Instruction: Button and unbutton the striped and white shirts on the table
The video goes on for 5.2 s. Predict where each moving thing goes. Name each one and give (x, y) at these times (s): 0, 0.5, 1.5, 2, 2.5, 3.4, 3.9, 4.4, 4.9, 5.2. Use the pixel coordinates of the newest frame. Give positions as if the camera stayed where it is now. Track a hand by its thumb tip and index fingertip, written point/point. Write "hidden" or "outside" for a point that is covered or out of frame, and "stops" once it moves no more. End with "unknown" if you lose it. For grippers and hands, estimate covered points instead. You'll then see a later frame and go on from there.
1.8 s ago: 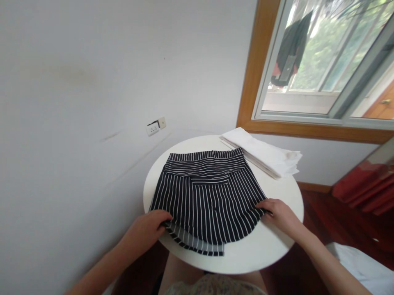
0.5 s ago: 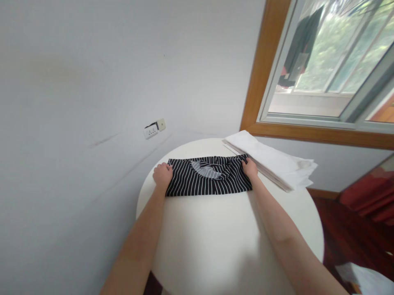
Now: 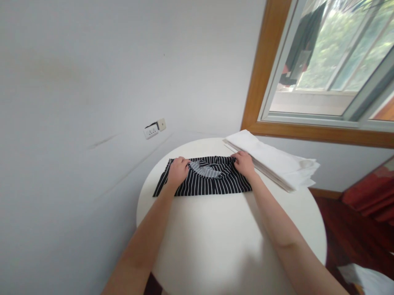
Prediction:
left hand: (186, 167)/(189, 164) (197, 163)/(196, 165) (203, 153)/(205, 155) (207, 165)/(210, 156) (210, 170)/(208, 165) (199, 169)/(198, 163) (176, 170)/(173, 164) (173, 178)/(172, 173) (172, 174)/(165, 174) (177, 176)/(176, 173)
right hand: (238, 163)/(232, 157) (226, 163)/(223, 158) (225, 163)/(221, 157) (219, 165)/(218, 161) (221, 155)/(218, 152) (206, 173)/(207, 165) (231, 166)/(228, 163) (228, 182)/(229, 174) (248, 176)/(256, 174) (244, 173)/(248, 171)

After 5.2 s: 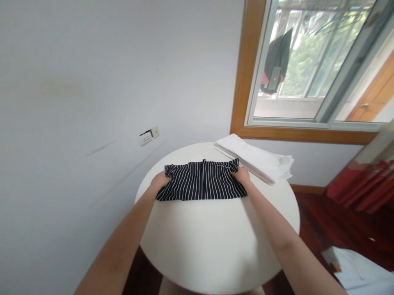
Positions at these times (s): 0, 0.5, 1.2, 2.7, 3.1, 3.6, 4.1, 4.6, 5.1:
black and white striped shirt: (202, 181) (213, 180) (256, 140) (254, 152) (254, 155) stops
left hand: (171, 178)/(170, 176) (186, 166)/(188, 166) (227, 113)/(229, 113) unknown
right hand: (232, 172)/(237, 170) (241, 160)/(241, 156) (291, 132)/(294, 129) (278, 167)/(279, 162) (265, 162)/(262, 162) (222, 191)/(225, 180) (222, 191)/(225, 181) unknown

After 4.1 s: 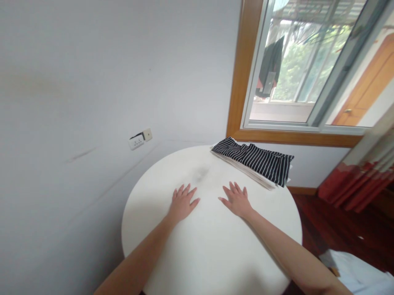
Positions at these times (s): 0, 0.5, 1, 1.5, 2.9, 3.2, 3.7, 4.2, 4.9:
black and white striped shirt: (252, 161) (252, 161) (252, 161) (252, 161) (231, 175) (229, 177) (224, 209) (221, 210) (216, 211)
left hand: (198, 199)/(197, 189) (198, 200)/(197, 189) (198, 200)/(196, 189) (198, 199)/(196, 189) (205, 183)/(203, 173) (208, 181)/(205, 177) (206, 216)/(199, 218) (205, 188)/(208, 186) (198, 152)/(195, 149)

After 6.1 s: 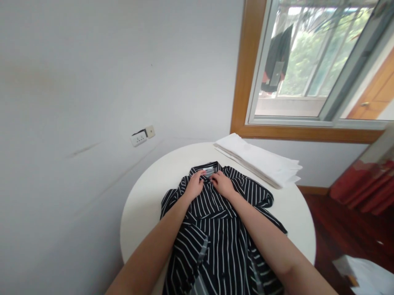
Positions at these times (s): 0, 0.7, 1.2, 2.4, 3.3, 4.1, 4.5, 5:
black and white striped shirt: (217, 228) (218, 228) (217, 227) (220, 230) (222, 235) (219, 224) stops
left hand: (202, 180)/(206, 171) (207, 178)/(210, 175) (208, 177)/(211, 176) (201, 175)/(203, 175) (207, 189)/(210, 186) (207, 183)/(209, 182) (210, 182)/(210, 180) (212, 182)/(215, 182)
right hand: (212, 180)/(210, 178) (215, 174)/(212, 174) (214, 174)/(212, 175) (217, 175)/(216, 175) (218, 190)/(209, 185) (215, 182)/(211, 180) (215, 178)/(214, 180) (215, 176)/(215, 179)

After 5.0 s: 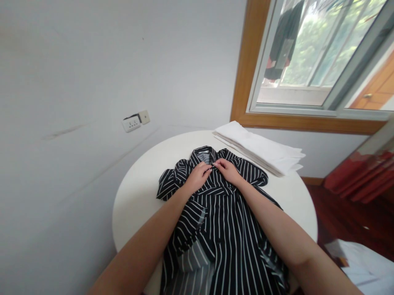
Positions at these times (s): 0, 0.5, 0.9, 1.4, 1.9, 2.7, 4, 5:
left hand: (211, 171)/(214, 170) (209, 170)/(210, 172) (210, 170)/(211, 173) (211, 169)/(213, 173) (210, 168)/(209, 175) (203, 164)/(202, 164) (214, 174)/(215, 171) (204, 164)/(204, 166)
right hand: (215, 164)/(215, 167) (213, 172)/(209, 167) (213, 173)/(210, 169) (212, 172)/(214, 173) (210, 172)/(211, 170) (217, 163)/(220, 164) (221, 161)/(219, 158) (214, 168)/(215, 171)

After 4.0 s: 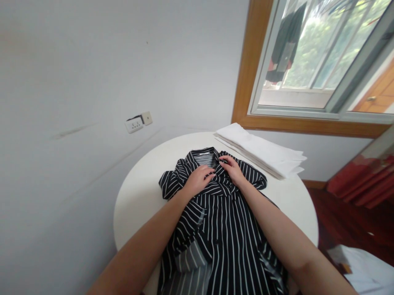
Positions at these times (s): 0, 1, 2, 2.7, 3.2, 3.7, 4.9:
left hand: (215, 174)/(216, 172) (204, 165)/(204, 167) (208, 168)/(214, 161) (213, 173)/(215, 171) (210, 169)/(209, 166) (208, 168)/(207, 170) (192, 158)/(193, 164)
right hand: (221, 162)/(220, 159) (214, 169)/(215, 172) (221, 158)/(217, 160) (229, 156)/(227, 162) (221, 162)/(217, 161) (211, 174)/(204, 166) (223, 161)/(223, 161)

